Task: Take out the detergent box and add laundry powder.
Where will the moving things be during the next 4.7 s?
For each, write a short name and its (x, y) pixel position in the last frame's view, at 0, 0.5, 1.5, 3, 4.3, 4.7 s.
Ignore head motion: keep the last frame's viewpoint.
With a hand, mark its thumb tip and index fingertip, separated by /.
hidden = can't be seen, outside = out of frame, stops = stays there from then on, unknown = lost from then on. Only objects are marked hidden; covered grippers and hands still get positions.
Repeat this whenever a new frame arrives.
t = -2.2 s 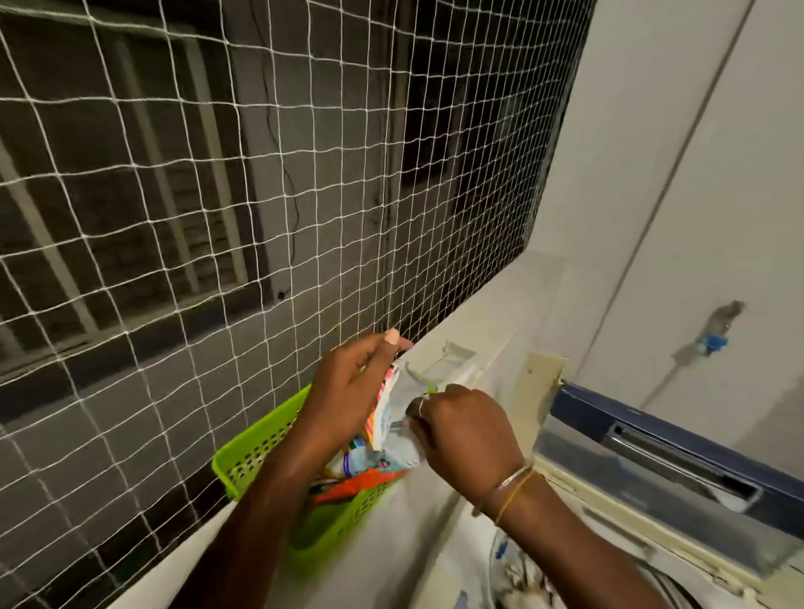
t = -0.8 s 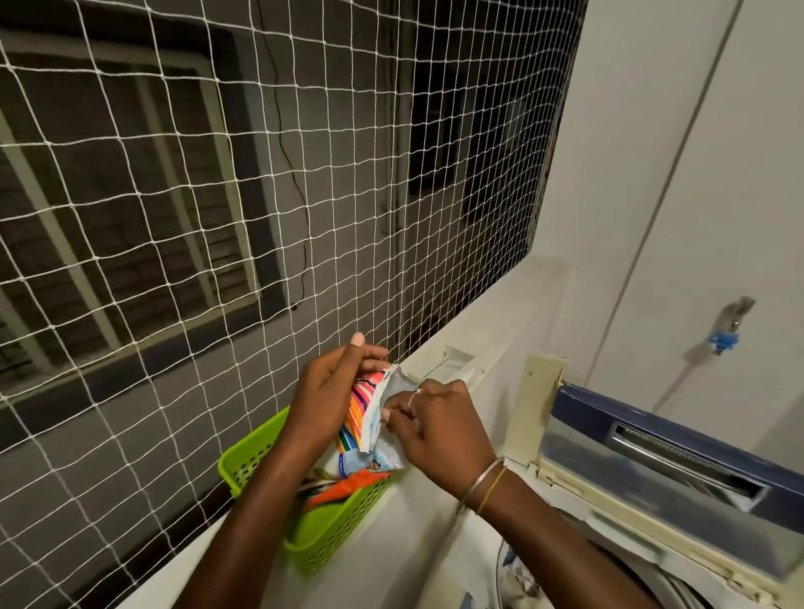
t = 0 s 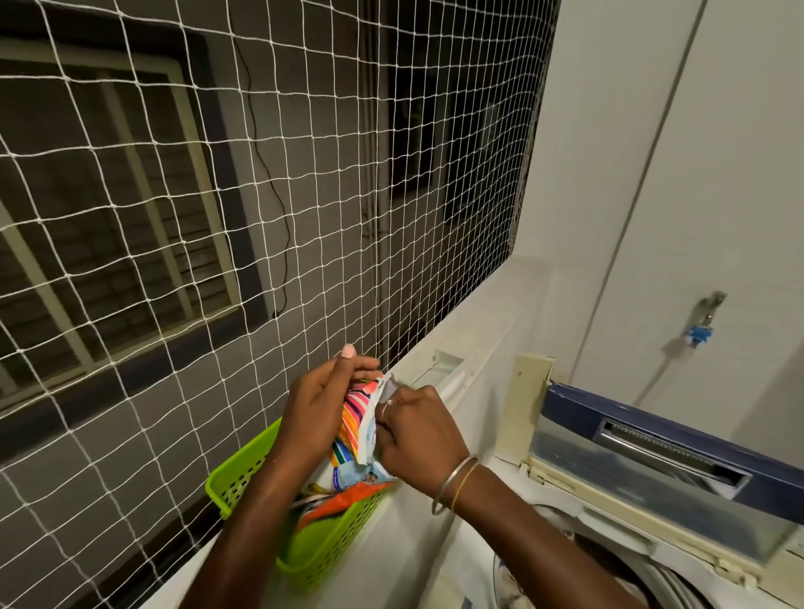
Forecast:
metal spoon: hidden hidden (421, 401) (446, 369) (473, 354) (466, 376)
left hand: (347, 348)/(377, 364) (350, 349)/(382, 366) (379, 316)/(406, 340) (440, 337)/(432, 356) (443, 321)/(448, 349) (405, 310)/(426, 349)
right hand: (372, 418)/(372, 428) (383, 418)/(369, 436) (471, 370)/(461, 377) (478, 356)/(466, 355) (504, 340)/(493, 342) (517, 361)/(503, 362)

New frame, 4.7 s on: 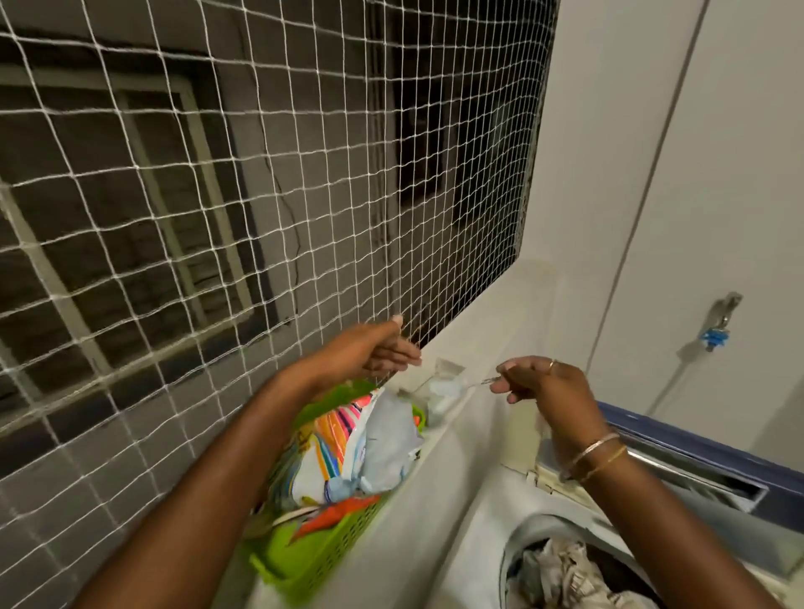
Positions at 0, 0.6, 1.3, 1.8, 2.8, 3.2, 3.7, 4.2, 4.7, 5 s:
metal spoon: (460, 385) hidden hidden hidden (380, 435) (395, 424) (404, 414) (435, 381) (457, 357) (452, 365)
left hand: (397, 319)/(419, 359) (382, 347)/(404, 387) (368, 345)/(398, 380) (371, 348)/(401, 380) (377, 338)/(404, 370) (389, 328)/(416, 361) (396, 321)/(424, 353) (415, 320)/(429, 346) (431, 333)/(432, 359) (435, 341)/(436, 370)
right hand: (511, 370)/(497, 371) (370, 442)/(368, 443) (362, 435)/(359, 440) (363, 425)/(362, 430) (402, 408)/(392, 417) (428, 388)/(421, 400) (445, 381)/(438, 388) (481, 351)/(471, 355) (491, 333)/(484, 337) (482, 349)/(476, 352)

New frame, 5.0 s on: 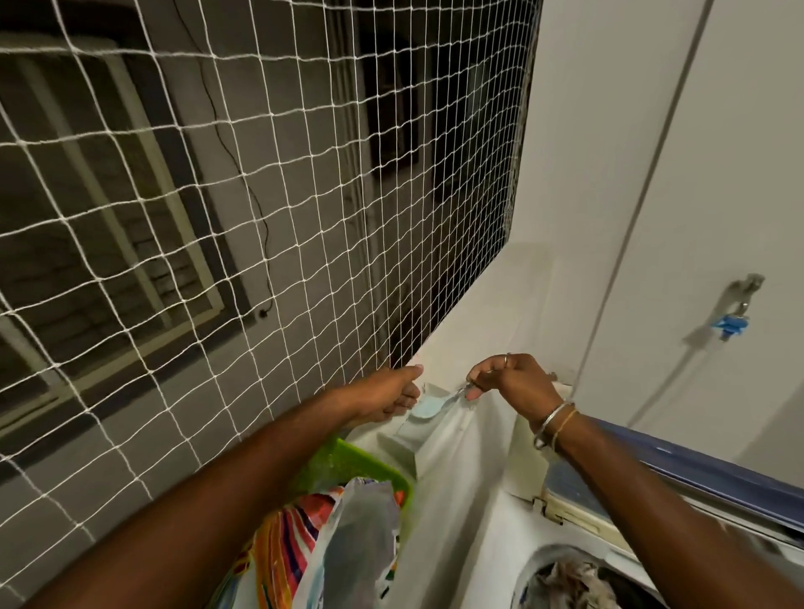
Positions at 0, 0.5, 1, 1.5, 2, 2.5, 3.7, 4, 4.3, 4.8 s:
metal spoon: (442, 402) (441, 406) (447, 403) (449, 400) (447, 399) (481, 479) outside outside outside hidden
colourful laundry powder bag: (324, 549) (324, 549) (324, 549) (324, 549) (324, 549) (324, 549) (306, 567) (306, 560) stops
left hand: (419, 367)/(423, 400) (421, 371)/(413, 394) (427, 371)/(417, 397) (419, 370)/(413, 394) (419, 372)/(422, 403) (388, 383)/(420, 433) (357, 415)/(405, 451) (372, 402)/(415, 434) (408, 364)/(432, 393) (469, 379)/(458, 352)
right hand: (479, 379)/(471, 384) (469, 385)/(462, 392) (475, 376)/(467, 383) (475, 366)/(465, 377) (483, 377)/(470, 380) (536, 422)/(527, 425) (330, 593)/(324, 588) (346, 552)/(342, 531) (383, 514)/(377, 503) (478, 430)/(463, 430)

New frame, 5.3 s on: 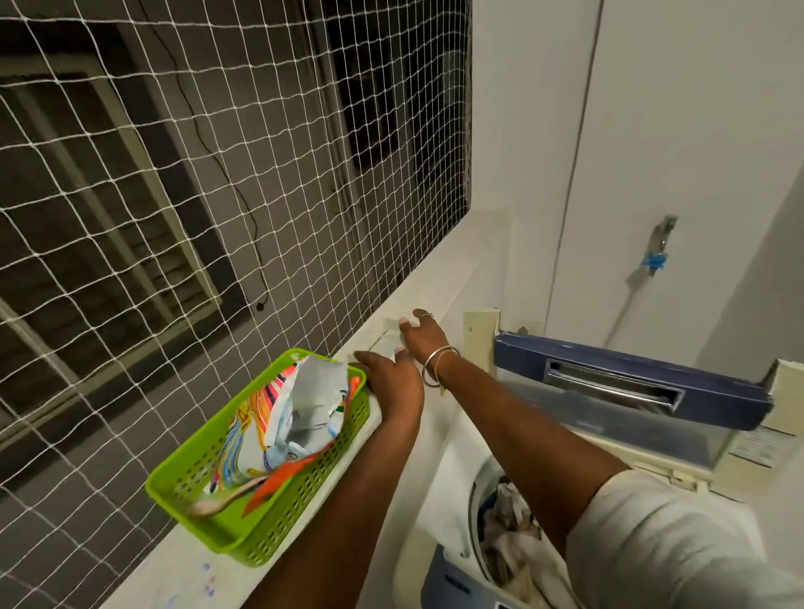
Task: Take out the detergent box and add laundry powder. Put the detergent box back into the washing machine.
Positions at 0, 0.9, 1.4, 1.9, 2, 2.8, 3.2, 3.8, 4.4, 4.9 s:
white plastic detergent box: (387, 342) (424, 344) (501, 370) (570, 436) (578, 453) (579, 484) (578, 480) stops
left hand: (396, 349)/(356, 357) (408, 359)/(387, 342) (465, 384)/(459, 359) (536, 442)/(534, 424) (540, 455)/(540, 440) (552, 488)/(549, 467) (548, 477)/(548, 459) (548, 472)/(549, 458) (547, 466)/(548, 455) (551, 457)/(557, 462)
right hand: (403, 322)/(412, 316) (464, 339)/(465, 329) (548, 382)/(546, 371) (613, 460)/(613, 447) (618, 473)/(622, 458) (612, 502)/(611, 486) (609, 494)/(611, 481) (608, 488)/(605, 480) (613, 482)/(606, 476) (613, 483)/(607, 475)

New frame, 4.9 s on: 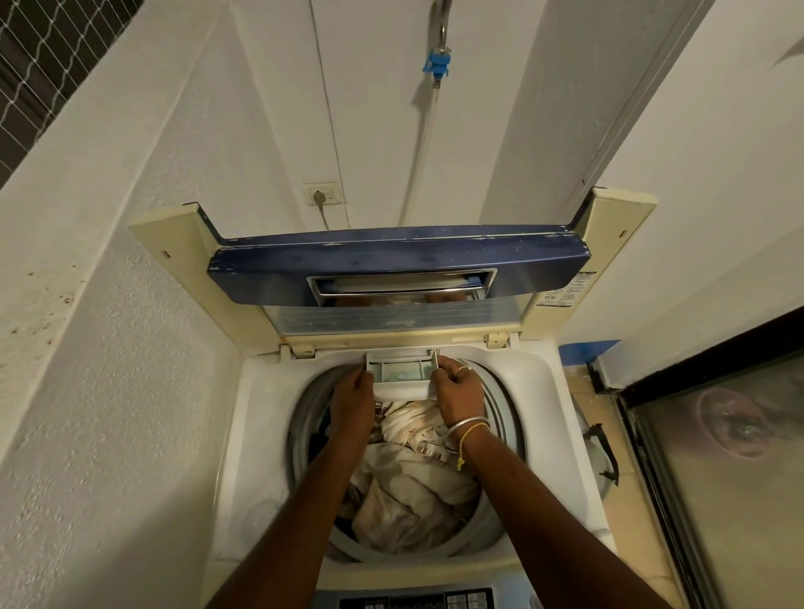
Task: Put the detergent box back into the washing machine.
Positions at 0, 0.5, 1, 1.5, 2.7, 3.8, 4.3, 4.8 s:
white plastic detergent box: (402, 375) (402, 377) (402, 371) (402, 367) (396, 357) (397, 358) hidden hidden
bundle of cream laundry: (411, 477) (411, 477) (411, 477) (411, 477) (411, 477) (411, 477) (404, 464) (401, 454)
left hand: (368, 370)/(377, 371) (364, 372)/(367, 366) (366, 364)/(365, 357) (372, 362)/(359, 362) (373, 363)/(385, 364) (368, 369)/(383, 369) (374, 414)/(379, 418) (372, 478)/(373, 452)
right hand: (437, 373)/(429, 365) (433, 367)/(425, 371) (435, 359)/(428, 360) (432, 362)/(442, 367) (421, 353)/(414, 352) (426, 366)/(416, 363) (427, 396)/(424, 409) (423, 467)/(437, 445)

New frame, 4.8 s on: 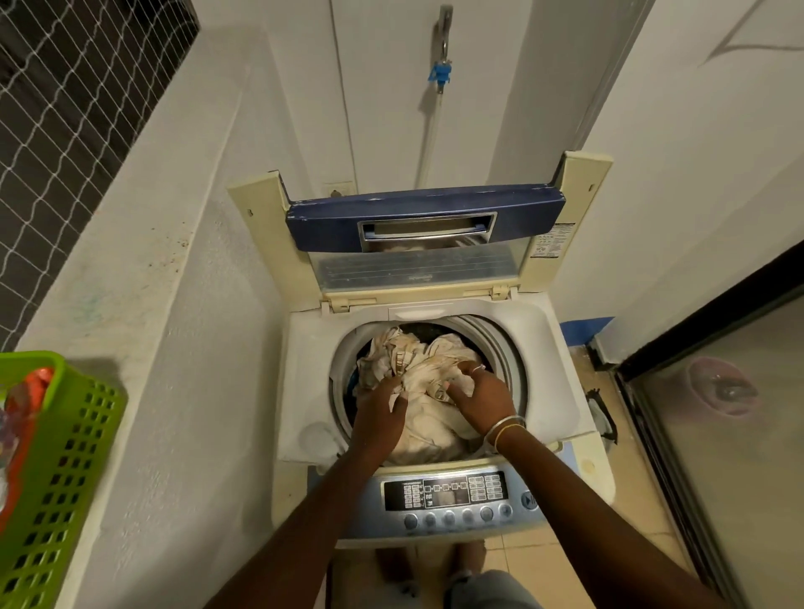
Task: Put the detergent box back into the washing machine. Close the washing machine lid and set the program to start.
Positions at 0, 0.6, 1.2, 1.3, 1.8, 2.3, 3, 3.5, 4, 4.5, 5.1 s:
blue and cream folding washing machine lid: (425, 239) (425, 239) (425, 239) (425, 239) (425, 239) (425, 239) (425, 239) (425, 239) (422, 239) (427, 289) (435, 365)
bundle of cream laundry: (423, 392) (443, 415) stops
left hand: (404, 394)/(403, 378) (406, 408)/(400, 381) (430, 432)/(420, 398) (436, 438)/(423, 404) (435, 466)/(425, 430) (437, 466)/(427, 425) (464, 455)/(452, 413) (415, 310)/(420, 296) (405, 277)/(412, 232) (404, 345)/(422, 310) (420, 465)/(417, 466)
right hand: (445, 384)/(454, 372) (444, 403)/(458, 369) (473, 439)/(483, 395) (477, 446)/(488, 400) (487, 471)/(507, 425) (481, 460)/(501, 414) (499, 456)/(510, 409) (456, 318)/(452, 258) (442, 279)/(430, 227) (469, 329)/(457, 310) (467, 453)/(462, 447)

